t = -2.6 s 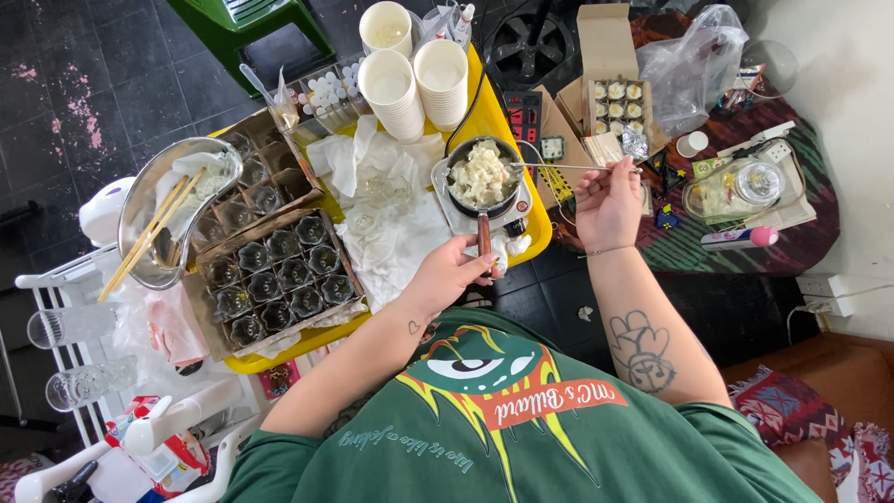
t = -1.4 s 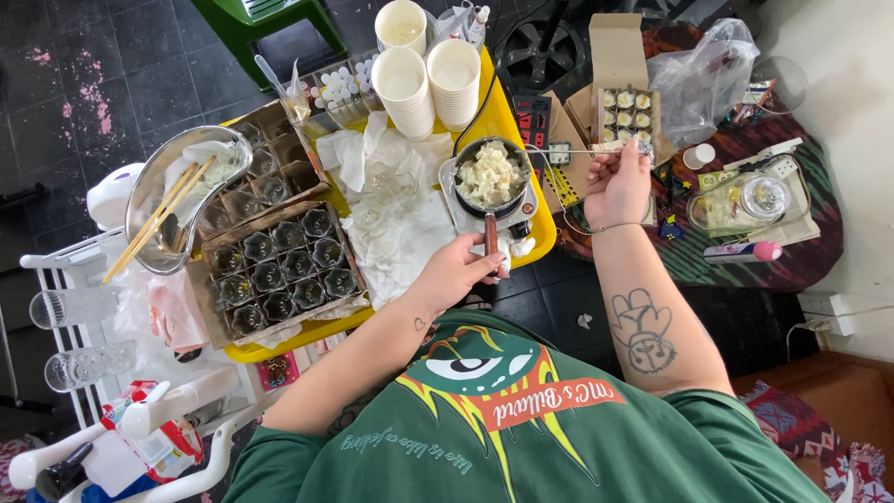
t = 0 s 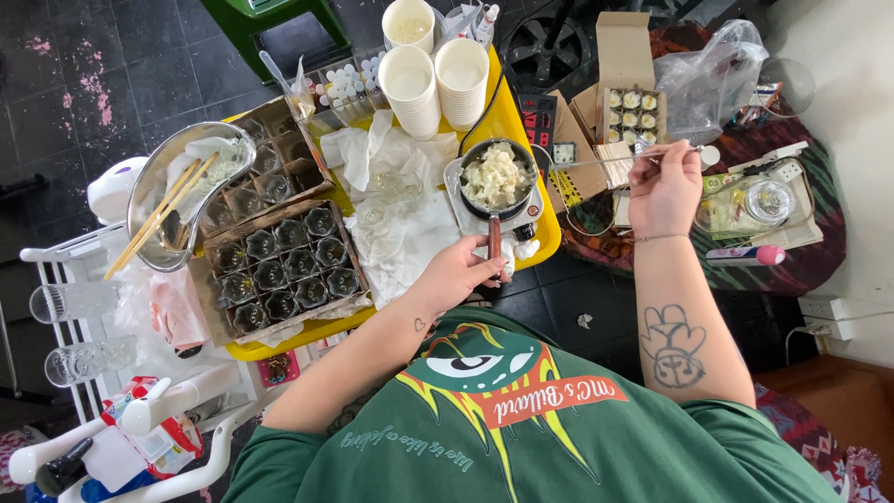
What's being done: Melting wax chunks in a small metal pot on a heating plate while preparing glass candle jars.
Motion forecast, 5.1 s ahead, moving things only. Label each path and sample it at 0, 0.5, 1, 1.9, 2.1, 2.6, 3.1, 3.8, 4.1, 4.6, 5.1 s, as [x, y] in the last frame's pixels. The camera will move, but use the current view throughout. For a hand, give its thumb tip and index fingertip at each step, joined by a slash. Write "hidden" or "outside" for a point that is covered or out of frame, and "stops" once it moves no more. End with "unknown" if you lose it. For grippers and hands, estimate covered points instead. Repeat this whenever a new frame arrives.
long metal stirring spoon: [617, 159] [620, 170] [571, 170] [582, 151] [578, 159] [660, 196] [667, 230] [664, 226] [664, 224] [677, 235] [678, 236]
left hand: [500, 260]/[501, 245] [491, 258]/[480, 237] [513, 232]/[513, 221] [532, 246]/[525, 247] [521, 261]/[513, 262] [417, 180]/[471, 186] [434, 157]/[481, 144] [456, 161]/[487, 150] [466, 157]/[468, 160] [487, 157]/[468, 157] [482, 153]/[480, 152]
right hand: [684, 140]/[669, 150] [687, 148]/[670, 152] [608, 127]/[589, 150] [622, 70]/[606, 97] [620, 76]/[606, 102] [741, 123]/[734, 131] [739, 192]/[732, 199] [738, 188]/[726, 196] [737, 190]/[728, 197] [755, 205]/[741, 213] [760, 206]/[742, 214]

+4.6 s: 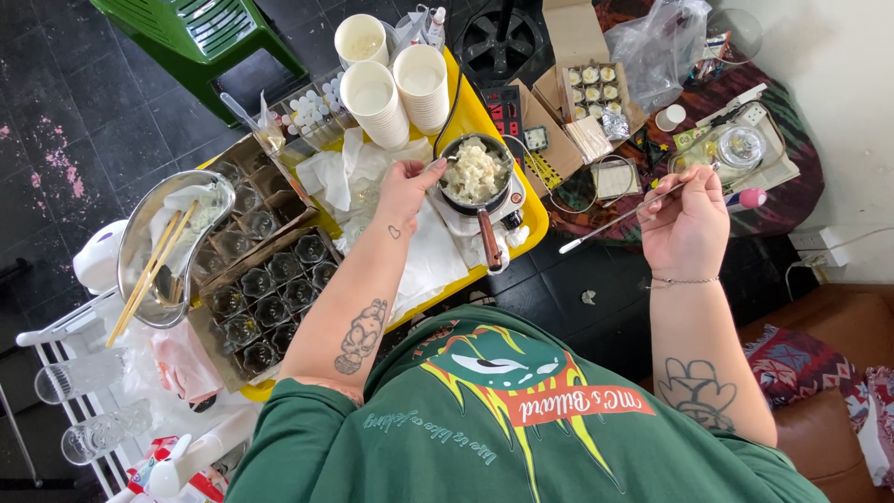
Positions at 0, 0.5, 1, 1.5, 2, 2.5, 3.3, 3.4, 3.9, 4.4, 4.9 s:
long metal stirring spoon: [634, 210] [638, 212] [638, 216] [514, 207] [511, 203] [512, 197] [511, 203] [514, 203] [505, 223] [490, 264] [235, 318]
left hand: [441, 162]/[424, 164] [435, 160]/[434, 159] [417, 160]/[416, 150] [327, 204]/[393, 216] [307, 251]/[371, 250] [336, 256]/[383, 247] [345, 260]/[388, 249] [344, 262]/[386, 250] [339, 264]/[381, 252] [316, 275]/[357, 256] [257, 290]/[298, 270]
right hand: [702, 169]/[690, 179] [706, 169]/[691, 180] [708, 169]/[693, 181] [535, 220]/[546, 214] [501, 218]/[523, 227] [503, 219]/[522, 221] [507, 221]/[537, 210] [510, 220]/[536, 213] [514, 216]/[526, 214] [577, 203]/[565, 220] [408, 313]/[385, 309]

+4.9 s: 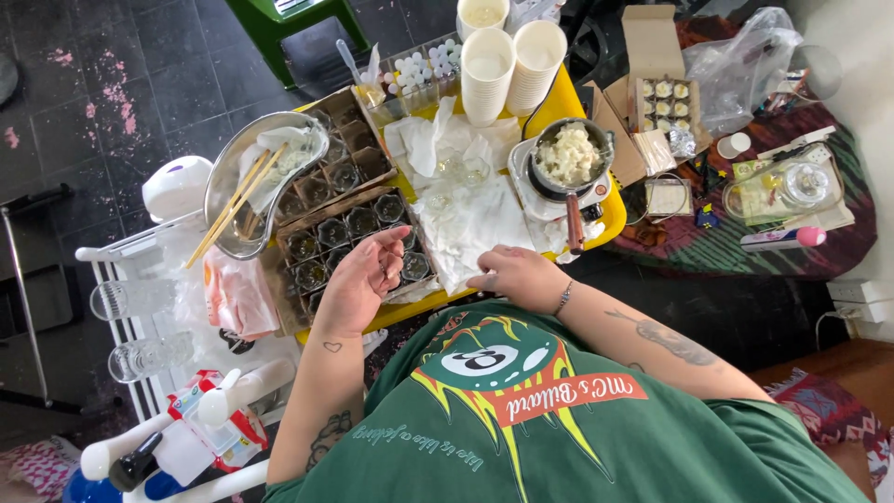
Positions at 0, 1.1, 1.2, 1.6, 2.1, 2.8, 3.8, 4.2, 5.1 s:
long metal stirring spoon: [492, 249] [543, 239] stops
white paper tissue: [419, 140] [421, 103] [439, 136] [475, 235] [620, 243] [554, 221] [524, 254] [514, 266] [590, 300]
small glass candle jar: [434, 200] [434, 200] [434, 200] [434, 200] [424, 203] [437, 215] [486, 244] [484, 256] [380, 173]
left hand: [370, 245]/[403, 233] [430, 139]/[411, 109] [423, 158]/[409, 134] [488, 267]/[492, 261] [442, 225]/[408, 186] [455, 229]/[428, 200] [495, 269]/[475, 231] [493, 273]/[472, 240] [396, 184]/[367, 181]
right hand: [492, 294]/[471, 287] [512, 291]/[499, 282] [499, 288]/[485, 274] [500, 238]/[465, 231] [647, 243]/[617, 223] [566, 221]/[550, 195] [523, 217]/[495, 219] [511, 242]/[497, 241] [609, 268]/[583, 262]

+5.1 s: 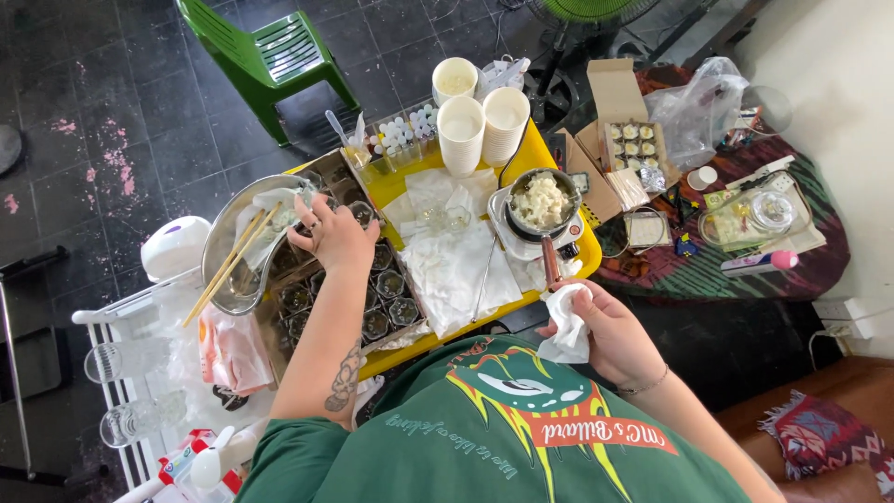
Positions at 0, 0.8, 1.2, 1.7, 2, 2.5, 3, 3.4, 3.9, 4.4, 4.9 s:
white paper tissue: [566, 323] [571, 314] [549, 301] [489, 292] [478, 301] [474, 291] [489, 304] [468, 300] [463, 267] [480, 308] [500, 305]
small glass candle jar: [429, 219] [438, 217] [431, 217] [482, 291] [471, 315] [460, 359] [444, 401] [425, 417] [484, 409] [562, 363] [341, 189]
left hand: [377, 226]/[348, 225] [420, 214]/[432, 200] [428, 235]/[412, 211] [475, 296]/[456, 256] [473, 303]/[455, 273] [464, 312]/[442, 272] [472, 336]/[449, 294] [462, 312]/[439, 278] [469, 326]/[452, 285] [463, 293]/[439, 264] [351, 211]/[324, 190]
right hand: [582, 291]/[558, 288] [594, 280]/[564, 282] [572, 269]/[541, 268] [509, 229]/[461, 231] [475, 246]/[445, 250] [470, 280]/[447, 254] [462, 265]/[425, 283] [471, 263]/[427, 273] [469, 239]/[429, 256] [476, 270]/[455, 276] [495, 284]/[483, 284]

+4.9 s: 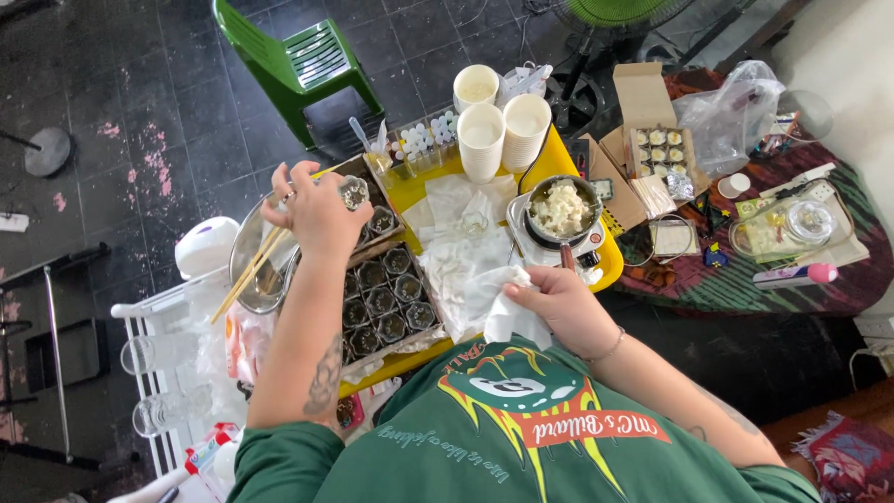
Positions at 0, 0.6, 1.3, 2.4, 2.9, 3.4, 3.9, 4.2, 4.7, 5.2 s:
white paper tissue: [513, 310] [510, 289] [525, 297] [527, 286] [527, 304] [522, 293] [511, 293] [499, 282] [522, 273] [506, 277]
small glass candle jar: [352, 193] [345, 175] [412, 192] stops
small glass candle jar: [472, 225] [472, 225] [461, 221] [515, 286] [521, 287] [515, 278] [493, 274] [400, 201] [347, 145] [352, 132]
left hand: [370, 210]/[344, 189] [377, 196]/[347, 192] [466, 239]/[451, 221] [522, 298]/[505, 265] [516, 297]/[502, 265] [507, 291]/[488, 257] [497, 295]/[482, 259] [424, 221]/[400, 200] [367, 159]/[347, 142] [375, 150]/[348, 152]
right hand: [508, 289]/[496, 288] [527, 274]/[514, 275] [541, 276]/[528, 274] [515, 240]/[488, 247] [509, 242]/[473, 260] [511, 240]/[480, 252] [493, 243]/[480, 259] [495, 245]/[482, 257] [539, 254]/[518, 254] [505, 259]/[490, 248]

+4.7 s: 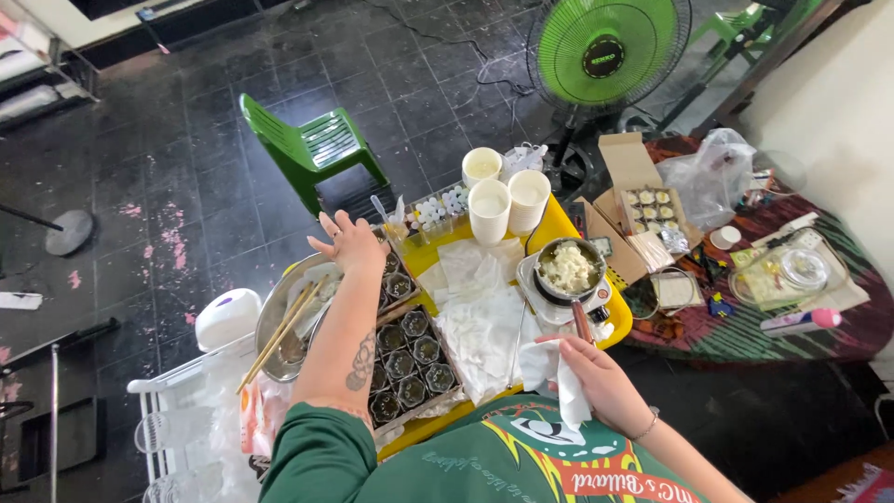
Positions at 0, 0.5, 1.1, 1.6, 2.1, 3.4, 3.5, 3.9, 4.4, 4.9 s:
long metal stirring spoon: [518, 340] [518, 340] [518, 340] [518, 340] [518, 340] [486, 358] [486, 361] [455, 351] [511, 326] [539, 353]
white paper tissue: [557, 374] [546, 379] [543, 385] [565, 433] [529, 428] [460, 319] stops
small glass candle jar: [366, 240] [374, 232] [405, 304] stops
left hand: [380, 247]/[360, 231] [390, 240]/[363, 242] [505, 378]/[518, 357] [515, 417]/[521, 397] [472, 410]/[478, 396] [482, 390]/[475, 376] [481, 391]/[473, 374] [468, 402]/[464, 390] [526, 375]/[525, 359] [493, 374]/[506, 375]
right hand: [566, 344]/[543, 343] [532, 352]/[514, 340] [540, 357]/[504, 345] [515, 389]/[512, 383] [523, 408]/[496, 380] [615, 356]/[593, 353] [620, 357]/[597, 355] [602, 407]/[590, 400] [567, 419]/[535, 415] [569, 424]/[558, 425]

